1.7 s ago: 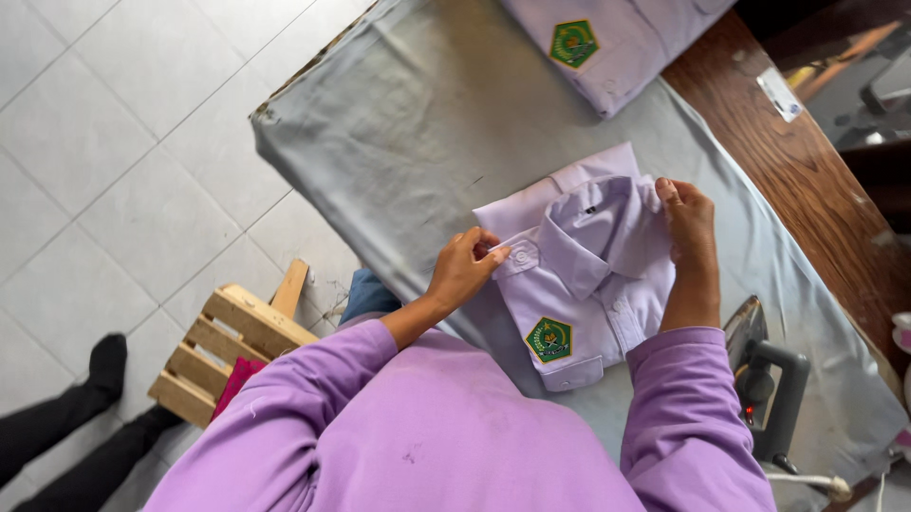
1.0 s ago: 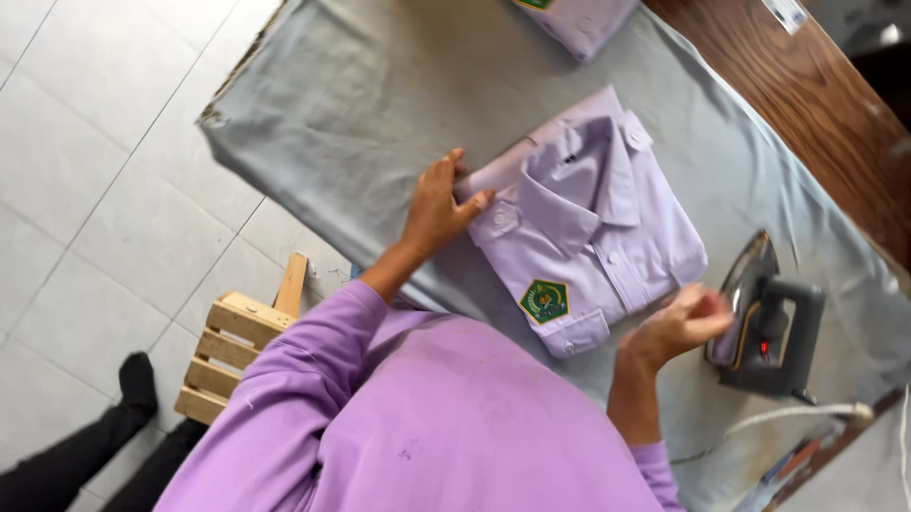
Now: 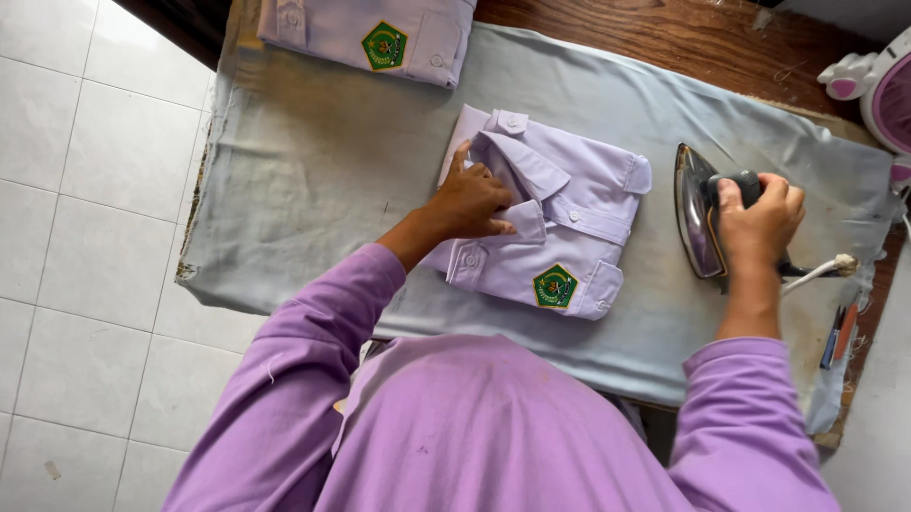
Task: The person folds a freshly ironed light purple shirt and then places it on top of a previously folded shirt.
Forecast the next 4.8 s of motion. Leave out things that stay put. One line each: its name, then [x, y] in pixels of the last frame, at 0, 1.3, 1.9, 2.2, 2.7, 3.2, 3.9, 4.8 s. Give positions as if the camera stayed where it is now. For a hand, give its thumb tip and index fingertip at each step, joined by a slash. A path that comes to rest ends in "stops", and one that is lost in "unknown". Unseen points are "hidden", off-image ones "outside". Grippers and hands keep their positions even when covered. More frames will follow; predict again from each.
gray electric clothes iron: [719, 216] [588, 290] [583, 282] [575, 275] [590, 286] [582, 296] [558, 291] [582, 327]
left hand: [514, 240]/[498, 219] [542, 209]/[530, 207] [536, 206]/[529, 209] [535, 208]/[527, 211] [521, 223]/[510, 214] [495, 218]/[481, 208] [388, 241]/[386, 238] [426, 237]/[424, 233]
right hand: [726, 185]/[761, 182] [584, 291]/[613, 286] [581, 283]/[611, 282] [576, 283]/[600, 272] [591, 295]/[615, 285] [578, 310]/[597, 290] [533, 318]/[552, 293] [561, 346]/[573, 320]

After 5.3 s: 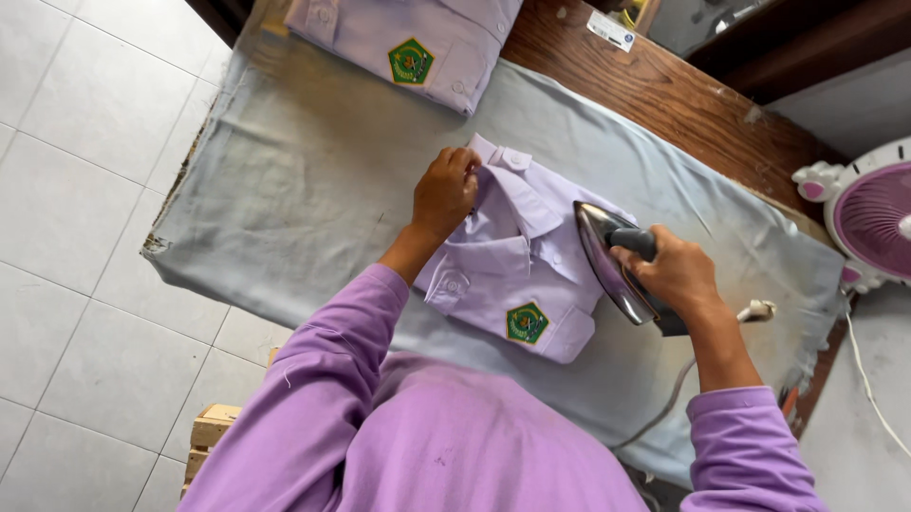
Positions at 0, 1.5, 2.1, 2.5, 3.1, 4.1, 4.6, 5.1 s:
gray electric clothes iron: [626, 266] [613, 229] [616, 239] [606, 211] [642, 228] [691, 215] [543, 219] [545, 220]
left hand: [475, 192]/[474, 174] [522, 223]/[501, 229] [513, 224]/[497, 227] [511, 223]/[493, 225] [510, 224]/[492, 226] [446, 235]/[434, 221] [449, 249]/[431, 227] [450, 248]/[433, 228]
right hand: [618, 267]/[647, 260] [601, 255]/[609, 236] [604, 252]/[624, 238] [585, 214]/[604, 203] [631, 220]/[659, 220] [675, 191]/[704, 198] [533, 216]/[558, 201] [534, 219]/[559, 200]

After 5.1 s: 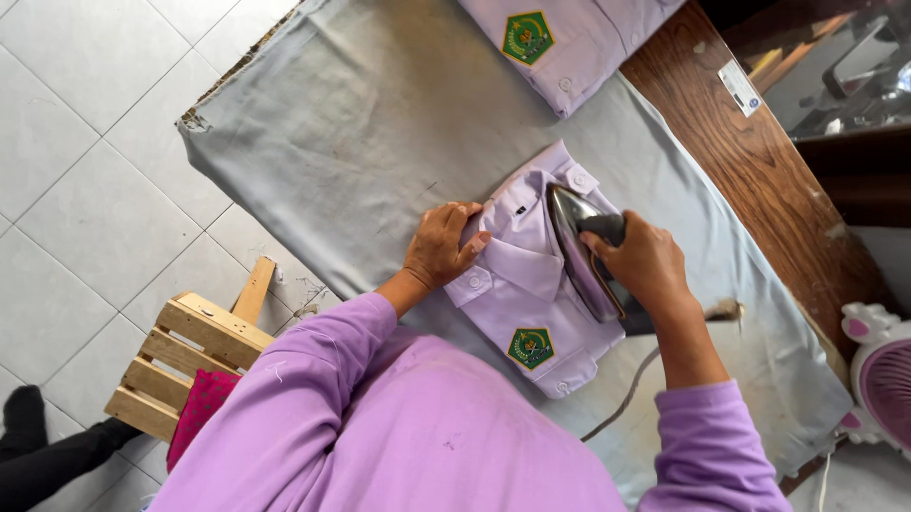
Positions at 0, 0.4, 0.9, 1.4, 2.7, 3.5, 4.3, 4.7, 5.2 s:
gray electric clothes iron: [595, 256] [609, 262] [546, 270] [536, 270] [607, 284] [608, 279] [638, 300] [654, 313] [638, 313]
left hand: [491, 245]/[482, 217] [485, 243]/[479, 220] [396, 216]/[389, 200] [390, 209]/[389, 196] [540, 197]/[521, 184] [541, 211]/[529, 184] [552, 190]/[564, 180] [508, 265]/[499, 248] [549, 212]/[580, 190]
right hand: [586, 251]/[618, 242] [599, 247]/[637, 247] [530, 292]/[555, 270] [520, 297]/[545, 277] [604, 261]/[637, 267] [603, 261]/[636, 266] [632, 284]/[668, 290] [647, 308]/[683, 319] [635, 316]/[662, 304]

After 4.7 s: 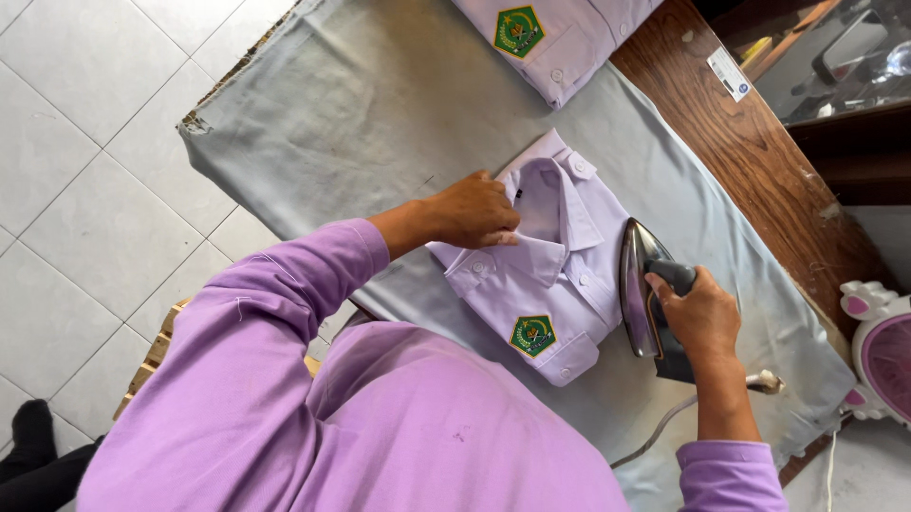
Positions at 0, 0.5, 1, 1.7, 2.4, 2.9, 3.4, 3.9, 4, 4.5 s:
gray electric clothes iron: [658, 296] [638, 295] [637, 288] [640, 284] [660, 331] [585, 349] [576, 344] [647, 352] [654, 319] [655, 286]
left hand: [512, 254]/[502, 238] [550, 201]/[579, 176] [584, 226]/[588, 227] [559, 258]/[553, 239] [522, 251]/[510, 234] [561, 264]/[538, 247] [568, 263]/[549, 255] [584, 269]/[592, 246] [580, 290]/[596, 259] [561, 376]/[593, 349]
right hand: [651, 291]/[686, 300] [639, 299]/[665, 286] [636, 295]/[662, 285] [636, 290]/[661, 280] [668, 315]/[688, 326] [572, 353]/[599, 352] [562, 341]/[589, 345] [649, 337]/[667, 341] [654, 307]/[672, 315] [661, 277]/[681, 285]

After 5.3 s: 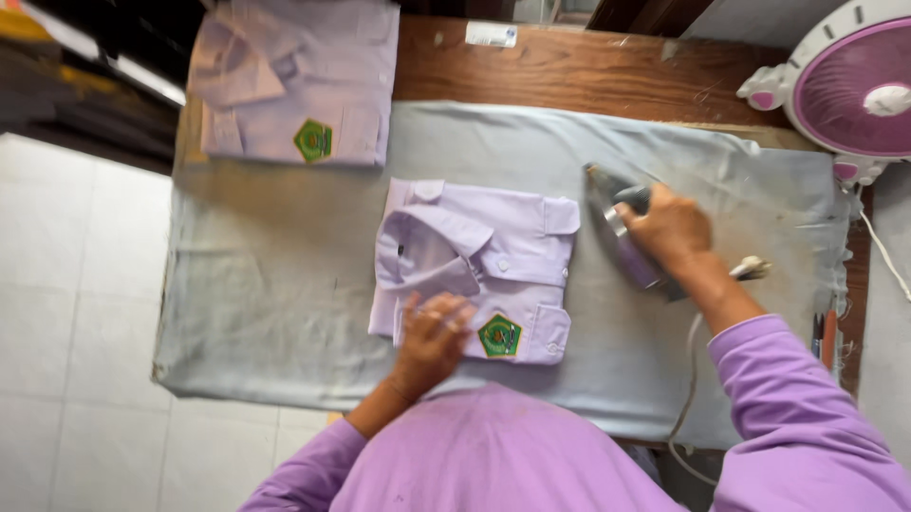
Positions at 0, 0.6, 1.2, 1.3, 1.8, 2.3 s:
light purple folded shirt with green badge: [477, 272] [477, 272] [476, 270] [481, 277] [470, 279] [340, 218]
gray electric clothes iron: [636, 230] [712, 224] [705, 228] stops
left hand: [472, 340]/[475, 318] [375, 311]/[371, 303] [402, 293]/[385, 288] [406, 296]/[385, 286] [401, 291]/[388, 262] [249, 228]/[262, 199]
right hand: [622, 215]/[654, 218] [657, 250]/[665, 230] [583, 235]/[582, 244] [572, 252]/[579, 259] [552, 289]/[556, 255] [438, 230]/[447, 187]

